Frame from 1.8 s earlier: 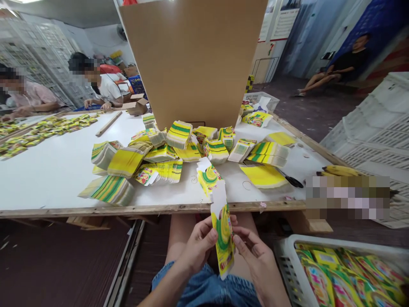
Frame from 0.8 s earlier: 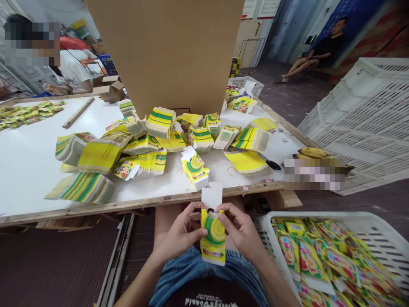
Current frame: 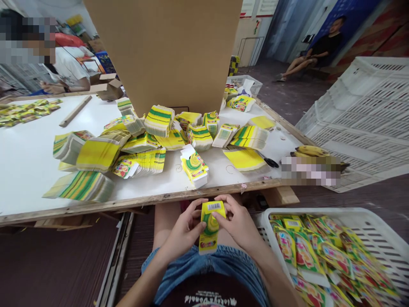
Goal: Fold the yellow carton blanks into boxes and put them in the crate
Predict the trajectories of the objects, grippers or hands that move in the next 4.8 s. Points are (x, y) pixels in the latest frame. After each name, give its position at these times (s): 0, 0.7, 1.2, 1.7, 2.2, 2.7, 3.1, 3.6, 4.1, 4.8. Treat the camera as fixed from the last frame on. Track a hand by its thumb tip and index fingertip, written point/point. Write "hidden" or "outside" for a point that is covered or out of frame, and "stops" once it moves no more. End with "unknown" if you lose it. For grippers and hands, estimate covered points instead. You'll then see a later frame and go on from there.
yellow carton: (210, 226) (260, 225) hidden hidden hidden hidden hidden hidden hidden hidden
yellow carton: (194, 165) (194, 165) (192, 163) (215, 197) (203, 210) (204, 207) (206, 219) (207, 222) (206, 218) hidden
left hand: (210, 224)/(208, 202) (222, 208)/(222, 190) (195, 181)/(200, 176) (201, 212)/(202, 193) (200, 213)/(211, 200) (202, 205)/(195, 192) (203, 216)/(199, 197) (206, 217)/(203, 196) (206, 214)/(206, 195) (199, 183)/(199, 168)
right hand: (214, 213)/(213, 203) (259, 208)/(255, 204) (231, 203)/(228, 205) (224, 201)/(221, 196) (210, 211)/(209, 204) (208, 209)/(209, 211) (213, 208)/(211, 196) (218, 203)/(212, 198) (210, 209)/(210, 197) (303, 219)/(305, 218)

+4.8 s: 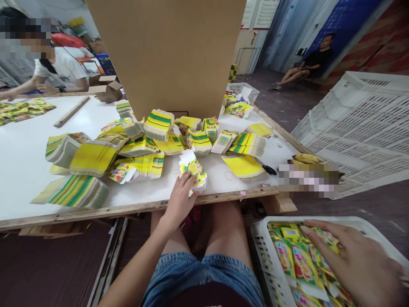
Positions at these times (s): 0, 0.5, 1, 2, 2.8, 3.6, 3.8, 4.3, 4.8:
yellow carton: (194, 171) (191, 173) (216, 186) (202, 208) (206, 229) (206, 225) (212, 225) hidden hidden
yellow carton: hidden hidden (191, 170) (191, 170) (191, 170) (191, 170) (191, 170) (192, 171) (221, 196)
left hand: (199, 190)/(199, 175) (191, 192)/(198, 187) (203, 224)/(211, 215) (201, 208)/(187, 188) (205, 226)/(204, 205) (206, 223)/(205, 201) (213, 226)/(210, 205) (198, 187)/(199, 178) (209, 236)/(221, 225)
right hand: (304, 230)/(305, 228) (220, 207)/(216, 209) (226, 200)/(222, 198) (209, 214)/(212, 204) (220, 210)/(210, 208) (215, 209)/(211, 204) (216, 208)/(214, 206) (277, 216)/(279, 214) (228, 204)/(227, 200)

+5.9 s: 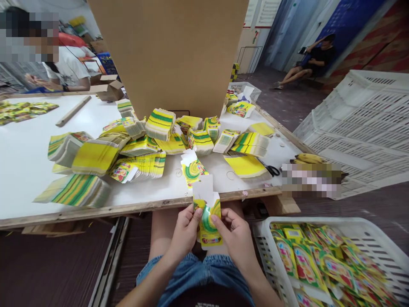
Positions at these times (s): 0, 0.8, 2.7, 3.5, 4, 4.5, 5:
yellow carton: (208, 218) (212, 236) hidden hidden hidden hidden hidden
yellow carton: (194, 170) (194, 170) (195, 172) (211, 206) (202, 217) (205, 212) (211, 239)
left hand: (206, 208)/(210, 206) (213, 232)/(208, 214) (199, 190)/(198, 174) (194, 208)/(195, 189) (198, 217)/(209, 207) (202, 212)/(191, 193) (207, 234)/(203, 211)

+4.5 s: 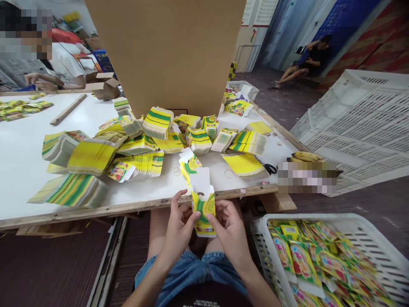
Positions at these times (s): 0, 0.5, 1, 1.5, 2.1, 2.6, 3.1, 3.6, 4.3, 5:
yellow carton: (204, 210) (210, 236) (204, 225) (205, 228) (279, 235) (305, 263) stops
yellow carton: (190, 165) (190, 165) (190, 165) (190, 165) (190, 166) (199, 173) (219, 197) (210, 208) (213, 215) (211, 218)
left hand: (201, 210)/(190, 191) (206, 232)/(201, 209) (204, 222)/(204, 202) (205, 222)/(204, 200) (210, 197)/(209, 179) (192, 198)/(201, 188) (207, 215)/(199, 189) (205, 209)/(212, 201) (207, 219)/(203, 197) (210, 220)/(210, 199)
right hand: (208, 213)/(212, 206) (216, 210)/(213, 212) (211, 214)/(209, 200) (210, 217)/(211, 202) (273, 213)/(274, 207) (229, 196)/(222, 196) (231, 205)/(228, 200) (215, 212)/(212, 207) (218, 211)/(216, 198) (216, 211)/(212, 201)

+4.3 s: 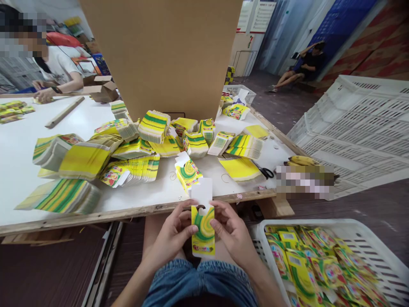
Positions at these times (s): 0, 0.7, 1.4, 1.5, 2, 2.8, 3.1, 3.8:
yellow carton: (203, 227) (203, 229) (211, 231) (209, 231) (223, 232) hidden hidden hidden
yellow carton: (188, 172) (188, 172) (188, 172) (188, 172) (188, 172) (220, 201) (209, 222) (211, 223)
left hand: (200, 228)/(197, 205) (203, 229)/(204, 206) (214, 230)/(214, 204) (212, 230)/(212, 204) (221, 228)/(221, 204) (208, 235)/(218, 226) (204, 217)/(214, 205) (208, 219)/(210, 211)
right hand: (212, 219)/(210, 205) (210, 219)/(206, 208) (215, 221)/(216, 209) (213, 220)/(214, 208) (230, 216)/(226, 208) (225, 208)/(223, 205) (219, 223)/(219, 217) (213, 223)/(216, 228)

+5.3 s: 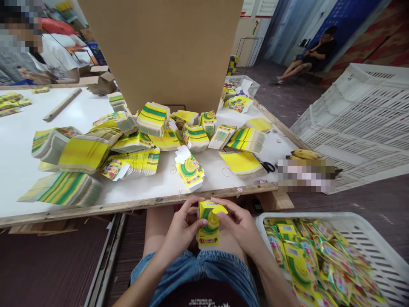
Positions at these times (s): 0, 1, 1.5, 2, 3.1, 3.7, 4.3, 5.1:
yellow carton: (210, 223) (208, 223) (214, 218) (238, 218) (304, 275) stops
yellow carton: (189, 167) (189, 167) (189, 167) (189, 167) (214, 210) (207, 210) (211, 226) (212, 224)
left hand: (209, 219)/(204, 201) (209, 218)/(205, 198) (213, 218)/(208, 199) (208, 211)/(210, 193) (203, 211)/(207, 193) (206, 207)/(210, 203) (210, 221)/(208, 200) (212, 221)/(214, 199)
right hand: (217, 213)/(211, 202) (214, 213)/(212, 199) (221, 208)/(219, 200) (249, 209)/(243, 200) (228, 213)/(226, 208) (214, 217)/(212, 216) (220, 214)/(216, 203) (218, 213)/(219, 202)

